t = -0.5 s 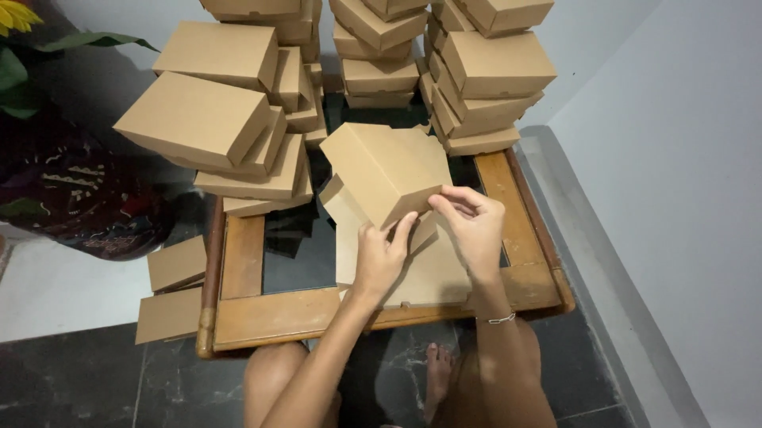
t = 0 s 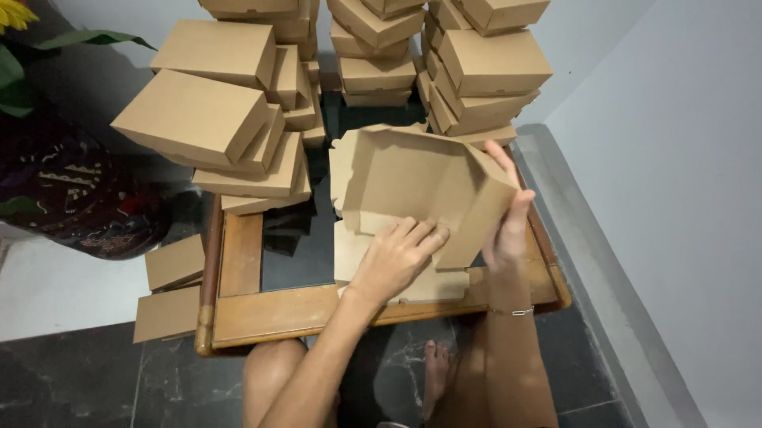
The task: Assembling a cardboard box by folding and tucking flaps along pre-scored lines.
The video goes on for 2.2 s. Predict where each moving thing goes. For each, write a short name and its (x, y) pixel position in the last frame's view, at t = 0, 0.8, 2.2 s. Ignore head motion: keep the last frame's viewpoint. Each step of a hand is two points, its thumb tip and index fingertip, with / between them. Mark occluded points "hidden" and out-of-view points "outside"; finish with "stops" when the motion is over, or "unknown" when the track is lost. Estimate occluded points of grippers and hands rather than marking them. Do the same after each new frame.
partly folded brown cardboard box: (429, 196) (423, 164) (406, 310)
left hand: (435, 240)/(443, 231) (388, 200)/(336, 166) (372, 199)/(411, 208)
right hand: (537, 192)/(491, 147) (519, 188)/(496, 152) (432, 191)/(412, 202)

